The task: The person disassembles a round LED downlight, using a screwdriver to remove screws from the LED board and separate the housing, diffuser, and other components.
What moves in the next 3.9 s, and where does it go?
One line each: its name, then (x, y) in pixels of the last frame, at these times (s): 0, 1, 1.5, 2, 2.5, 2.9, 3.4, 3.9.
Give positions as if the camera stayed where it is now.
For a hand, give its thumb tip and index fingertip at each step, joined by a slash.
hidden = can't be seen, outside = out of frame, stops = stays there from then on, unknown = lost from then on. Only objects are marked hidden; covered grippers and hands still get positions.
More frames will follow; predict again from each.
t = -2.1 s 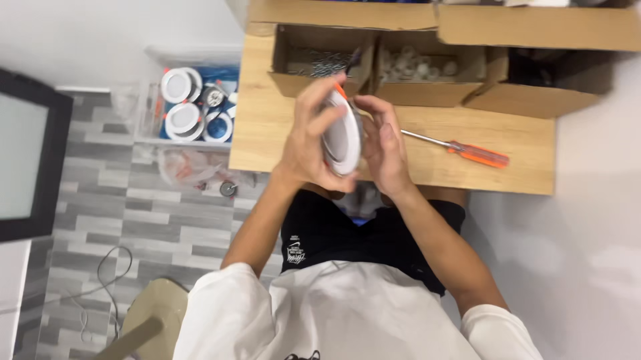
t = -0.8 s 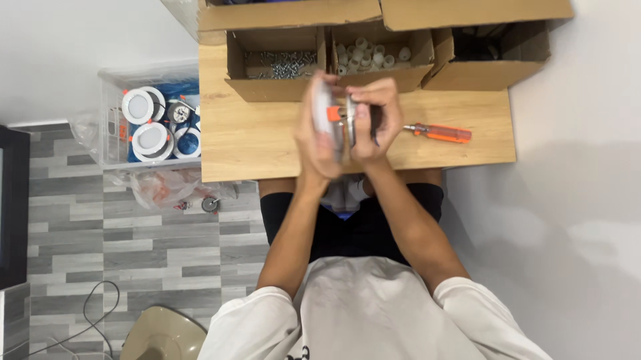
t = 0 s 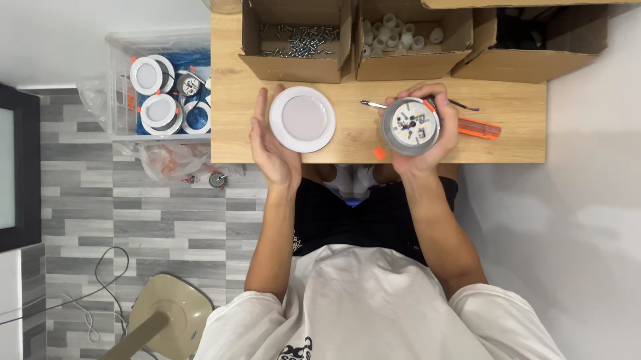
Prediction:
grey metal downlight housing with LED board and orange clips: (410, 126) (383, 139) stops
orange-handled screwdriver: (441, 119) (441, 119) (486, 114) (479, 114) (458, 103) (450, 92) (454, 94) (448, 98)
left hand: (255, 123)/(263, 95) (398, 164)/(378, 123) (398, 158)/(378, 120) stops
right hand: (446, 103)/(421, 105) (448, 125)/(467, 101) (513, 127)/(542, 115) (529, 124)/(587, 83) (487, 112)/(536, 71) (458, 78)/(521, 82) (510, 86)/(525, 72) (447, 109)/(502, 79)

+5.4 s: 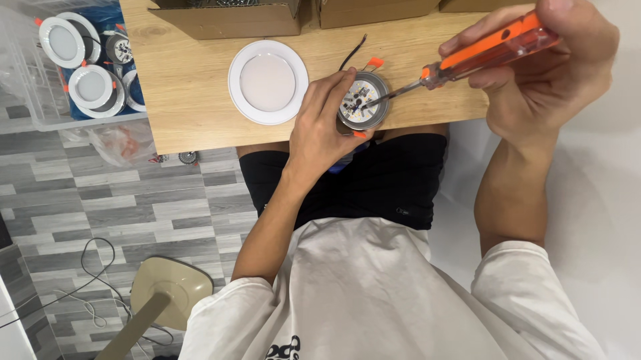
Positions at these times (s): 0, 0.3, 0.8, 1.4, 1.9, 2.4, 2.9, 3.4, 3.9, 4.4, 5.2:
orange-handled screwdriver: (456, 65) (459, 65) (452, 65) (427, 94) (484, 84) (447, 61) (441, 62) (436, 64) (428, 67) (403, 79) (494, 60)
right hand: (495, 62)/(547, 14) (501, 60)/(556, 13) (471, 66)/(548, 12) (411, 121)/(487, 55) (481, 103)/(483, 61) (452, 74)/(539, 12) (445, 80)/(528, 14) (440, 86)/(522, 18) (422, 88)/(507, 20) (393, 102)/(445, 32) (541, 62)/(526, 34)

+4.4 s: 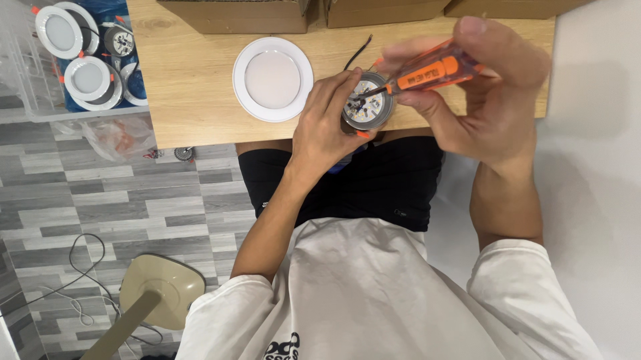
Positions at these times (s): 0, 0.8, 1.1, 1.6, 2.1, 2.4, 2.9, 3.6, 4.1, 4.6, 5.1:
grey metal downlight housing with LED board and orange clips: (366, 101) (366, 100) (365, 101) (366, 102) (365, 102) (366, 102) (363, 117) (363, 162) (363, 156) (360, 151) (337, 147)
orange-handled screwdriver: (417, 77) (506, 62) (503, 73) (495, 69) (510, 86) (519, 91) (457, 137) (435, 168) (434, 155) (426, 154) (447, 164)
left hand: (372, 126)/(361, 79) (371, 129)/(362, 76) (371, 130)/(362, 78) (371, 129)/(361, 78) (373, 131)/(361, 79) (370, 134)/(361, 78) (376, 155)/(364, 88) (361, 199)/(346, 158) (351, 174)/(333, 136) (351, 170)/(325, 149) (332, 166)/(304, 158)
right hand: (404, 100)/(463, 30) (555, 64)/(536, 38) (559, 65)/outside (535, 57)/(606, 31) (549, 69)/(622, 30) (594, 73)/(637, 40) (492, 106)/(476, 88) (389, 176)/(408, 140) (387, 168)/(413, 130) (381, 169)/(404, 135) (448, 166)/(432, 149)

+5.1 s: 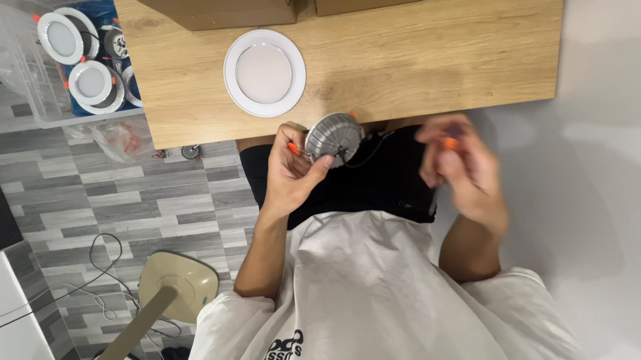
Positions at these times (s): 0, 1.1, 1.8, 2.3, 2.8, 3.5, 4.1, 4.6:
grey metal downlight housing with LED board and orange clips: (334, 139) (320, 136) (307, 138) (303, 134) (300, 139) (301, 137) (291, 135) (310, 130)
orange-handled screwdriver: (448, 152) (480, 182) (445, 174) (425, 167) (427, 185) (420, 177) (471, 187) (416, 174)
left hand: (329, 159)/(301, 152) (331, 161)/(289, 159) (322, 163)/(279, 168) (316, 159)/(275, 167) (312, 164)/(271, 168) (316, 163)/(277, 174) (305, 160)/(266, 168) (306, 158)/(299, 121)
right hand: (448, 154)/(432, 136) (554, 202)/(583, 205) (479, 185)/(488, 168) (462, 190)/(455, 166) (453, 208)/(466, 184) (457, 200)/(456, 176) (535, 210)/(513, 185) (417, 156)/(405, 142)

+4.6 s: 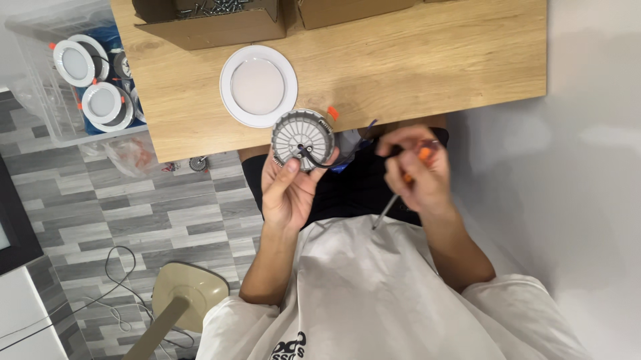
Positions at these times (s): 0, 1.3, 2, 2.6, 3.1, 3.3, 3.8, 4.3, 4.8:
grey metal downlight housing with LED board and orange clips: (302, 139) (320, 151) (315, 155) (310, 166) (324, 188) (325, 194) outside hidden hidden
orange-handled screwdriver: (409, 177) (393, 176) (388, 180) (391, 187) (376, 175) (388, 174) (461, 101) (456, 58) (452, 55)
left hand: (299, 166)/(292, 131) (316, 176)/(310, 147) (317, 177)/(302, 164) (320, 186)/(288, 178) (329, 200)/(310, 201) (324, 212)/(307, 184) (239, 34)/outside outside (290, 109)/(256, 65)
right hand: (408, 160)/(397, 147) (393, 156)/(390, 150) (391, 158)/(385, 156) (386, 174)/(380, 171) (358, 187)/(350, 161) (360, 189)/(354, 166) (376, 82)/(394, 77) (364, 65)/(378, 47) (366, 68)/(379, 41)

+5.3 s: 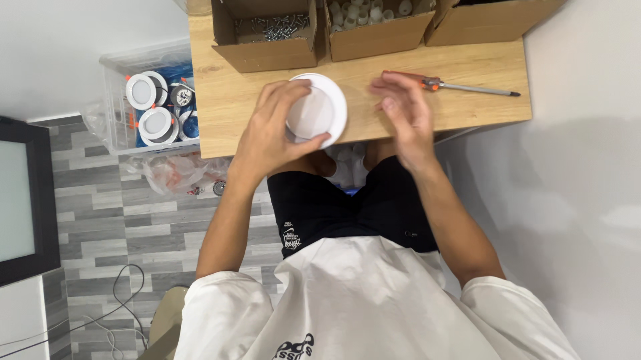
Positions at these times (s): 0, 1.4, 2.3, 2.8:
white downlight trim ring: (312, 111) (399, 134) (379, 71) outside
frosted white diffuser disc: (311, 113) (363, 14) stops
left hand: (329, 141)/(313, 94) (382, 90)/(373, 51) (320, 101)/(341, 114) outside/(256, 16)
right hand: (386, 103)/(385, 77) (432, 135)/(399, 120) (409, 93)/(412, 85) outside

